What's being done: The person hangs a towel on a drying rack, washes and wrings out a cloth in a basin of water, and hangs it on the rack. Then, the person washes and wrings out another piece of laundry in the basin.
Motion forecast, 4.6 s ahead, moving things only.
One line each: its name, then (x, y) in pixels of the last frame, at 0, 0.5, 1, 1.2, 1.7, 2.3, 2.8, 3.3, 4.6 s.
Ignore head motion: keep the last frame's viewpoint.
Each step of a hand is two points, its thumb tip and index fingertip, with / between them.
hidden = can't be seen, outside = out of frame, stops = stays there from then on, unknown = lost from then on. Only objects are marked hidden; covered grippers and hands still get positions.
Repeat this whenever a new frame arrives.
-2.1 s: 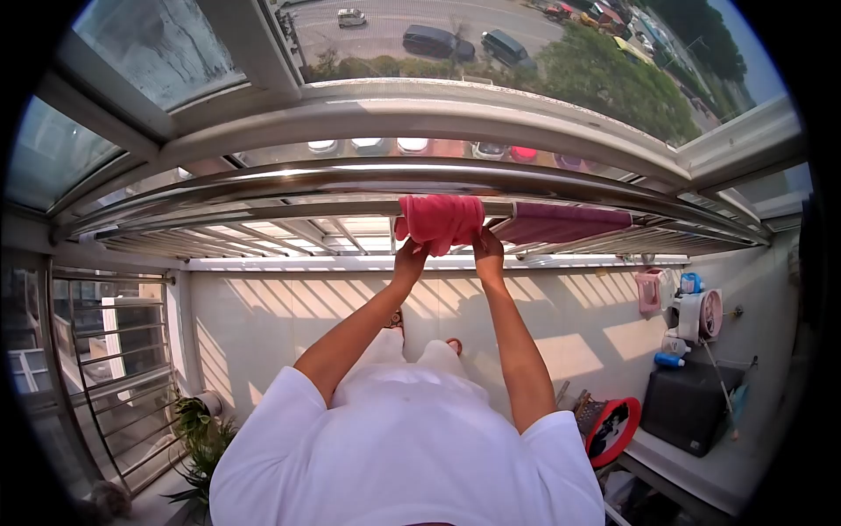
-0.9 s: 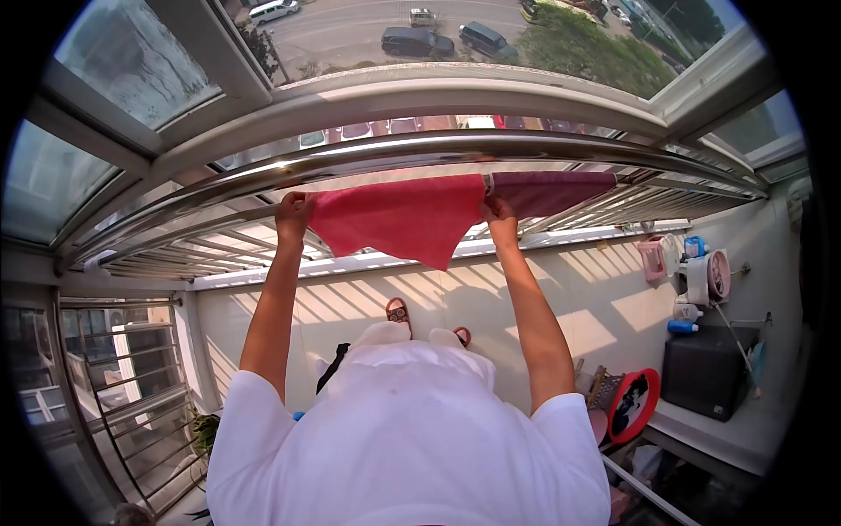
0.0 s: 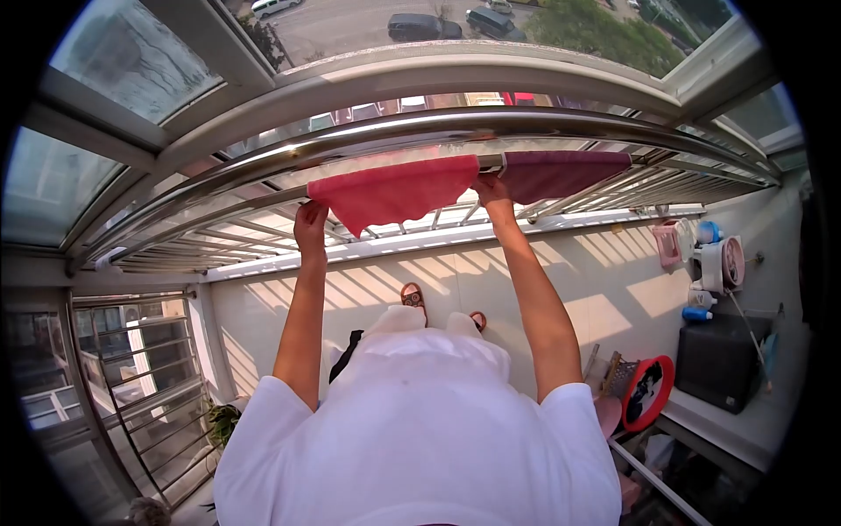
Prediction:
red towel: (393, 191) (412, 189) (417, 186) (419, 196) (424, 178) stops
left hand: (324, 207)/(317, 201) (322, 201)/(321, 199) (369, 232)/(366, 223) (361, 240)/(360, 234) (381, 267)/(373, 265) (600, 289)/(594, 290) (672, 269)/(668, 269) (703, 285)/(700, 286) (734, 262)/(732, 263)
right hand: (475, 178)/(470, 178) (507, 179)/(506, 176) (474, 224)/(477, 219) (484, 219)/(483, 227) (557, 313)/(561, 306) (656, 380)/(657, 382) (632, 423)/(629, 426) (704, 371)/(702, 372) (731, 259)/(731, 255)

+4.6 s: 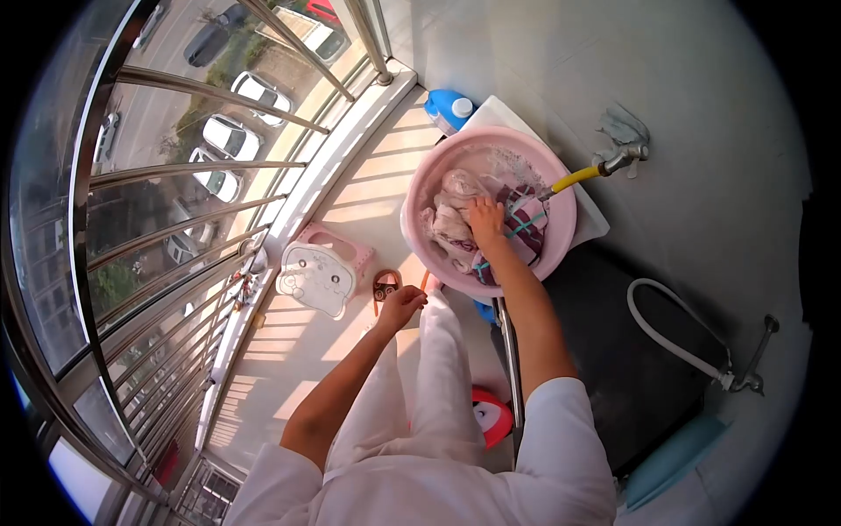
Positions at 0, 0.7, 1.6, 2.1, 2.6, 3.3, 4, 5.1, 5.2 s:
pale pink cloth: (460, 197) (500, 199) (496, 258) (499, 202) (473, 187) (485, 177) (478, 182) (494, 183) (495, 172)
left hand: (423, 296)/(424, 296) (479, 206)/(484, 197) (496, 320)/(505, 291) (463, 205)/(464, 202) (458, 186)/(477, 189) (464, 173)/(442, 176) (475, 174)/(479, 178) (486, 234)/(488, 216) (486, 210)/(481, 188)
right hand: (478, 214)/(473, 202) (519, 234)/(522, 215) (504, 190)/(474, 201) (505, 226)/(504, 192) (483, 221)/(478, 188) (498, 177)/(513, 167) (481, 176)/(487, 181) (497, 199)/(507, 178) (490, 197)/(497, 171)

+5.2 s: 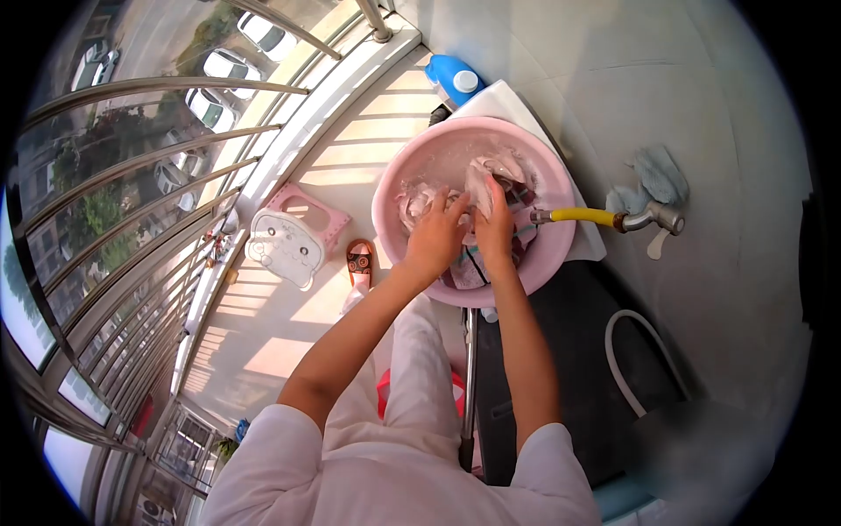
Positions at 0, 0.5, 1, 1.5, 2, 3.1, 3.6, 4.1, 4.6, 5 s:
pale pink cloth: (486, 180) (470, 199) (471, 171) (471, 190) (462, 201) (476, 215) (475, 196) (469, 205) (484, 179) (465, 210)
left hand: (467, 225)/(465, 197) (457, 172)/(465, 174) (456, 163)/(439, 155) (456, 170)/(462, 166) (463, 159)/(451, 152) (471, 215)/(473, 207) (492, 250)/(485, 225) (461, 193)/(468, 197) (478, 184)/(460, 167) (474, 158)/(463, 152)
right hand: (475, 207)/(490, 178) (480, 169)/(484, 175) (474, 198)/(487, 179) (485, 156)/(493, 160) (460, 215)/(461, 188) (502, 257)/(507, 248) (488, 216)/(502, 190) (477, 201)/(479, 207) (487, 205)/(502, 189) (451, 260)/(451, 231)

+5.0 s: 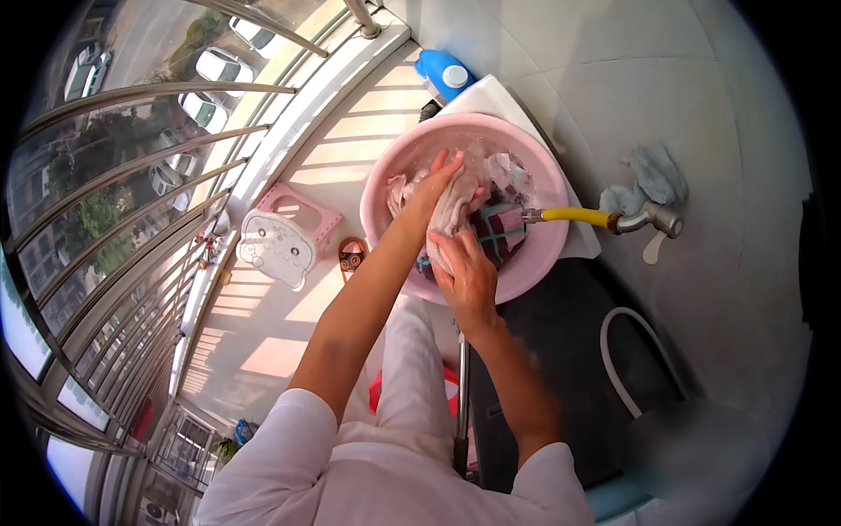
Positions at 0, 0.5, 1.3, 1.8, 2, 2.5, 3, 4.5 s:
pale pink cloth: (452, 210) (460, 191) (457, 221) (452, 203) (464, 259) (506, 275) (470, 283) (509, 346)
left hand: (461, 157)/(452, 149) (434, 157)/(417, 144) (507, 329)/(505, 277) (433, 267)/(424, 247) (426, 248)/(456, 251) (477, 252)/(492, 251) (431, 273)/(472, 265) (495, 348)/(495, 330)
right hand: (437, 263)/(437, 234) (490, 171)/(503, 167) (502, 280)/(539, 218) (484, 227)/(496, 204) (517, 329)/(551, 308) (584, 291)/(576, 266) (515, 222)/(483, 205) (582, 322)/(559, 320)

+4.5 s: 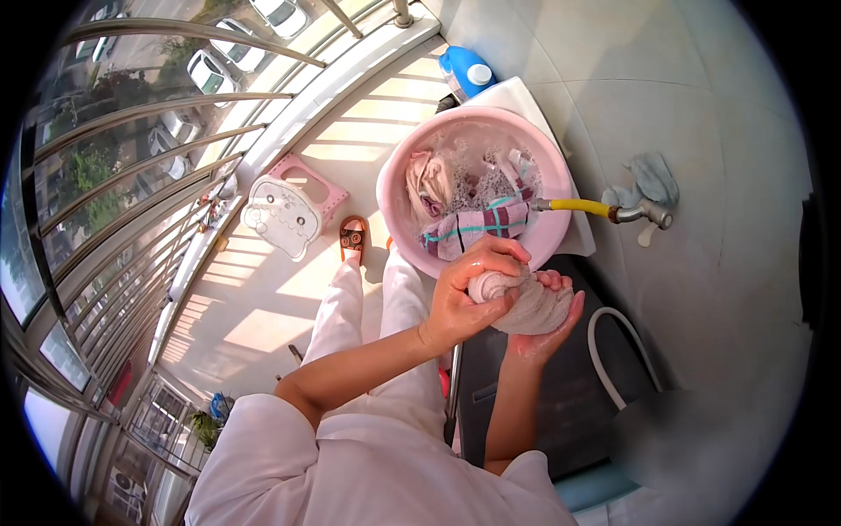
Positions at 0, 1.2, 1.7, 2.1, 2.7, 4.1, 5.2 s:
pale pink cloth: (523, 302) (494, 260) (467, 282) (504, 437) (503, 350) (376, 269) (175, 469)
left hand: (515, 297)/(518, 279) (500, 319)/(506, 314) (429, 274)/(433, 221) (487, 469)/(498, 466) (501, 409)/(504, 405) (381, 292)/(356, 253) (170, 472)/(163, 462)
right hand: (583, 292)/(564, 288) (477, 219)/(481, 236) (484, 297)/(509, 287) (557, 404)/(542, 386) (482, 316)/(492, 332) (486, 237)/(500, 235) (175, 468)/(166, 459)

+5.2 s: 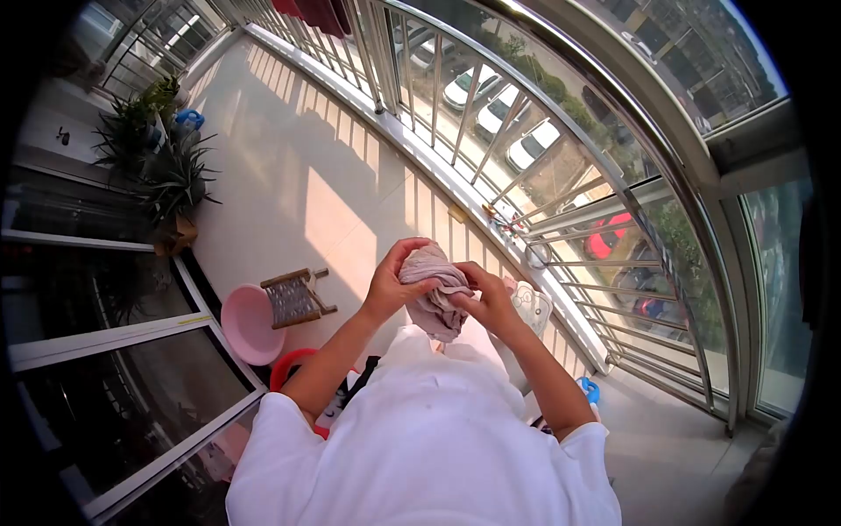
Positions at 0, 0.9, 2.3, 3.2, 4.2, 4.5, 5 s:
pale pink cloth: (435, 289) (290, 101) (170, 52) (196, 30) (165, 15) (185, 48) (192, 22)
left hand: (438, 282)/(428, 242) (268, 159)/(250, 154) (170, 48)/(171, 42) (174, 61)/(176, 60) (142, 35)/(145, 29) (168, 51)/(171, 48) (172, 29)/(173, 29)
right hand: (452, 300)/(453, 270) (266, 51)/(270, 53) (179, 38)/(181, 38) outside outside (229, 10)/(231, 9) (228, 4)/(230, 3)

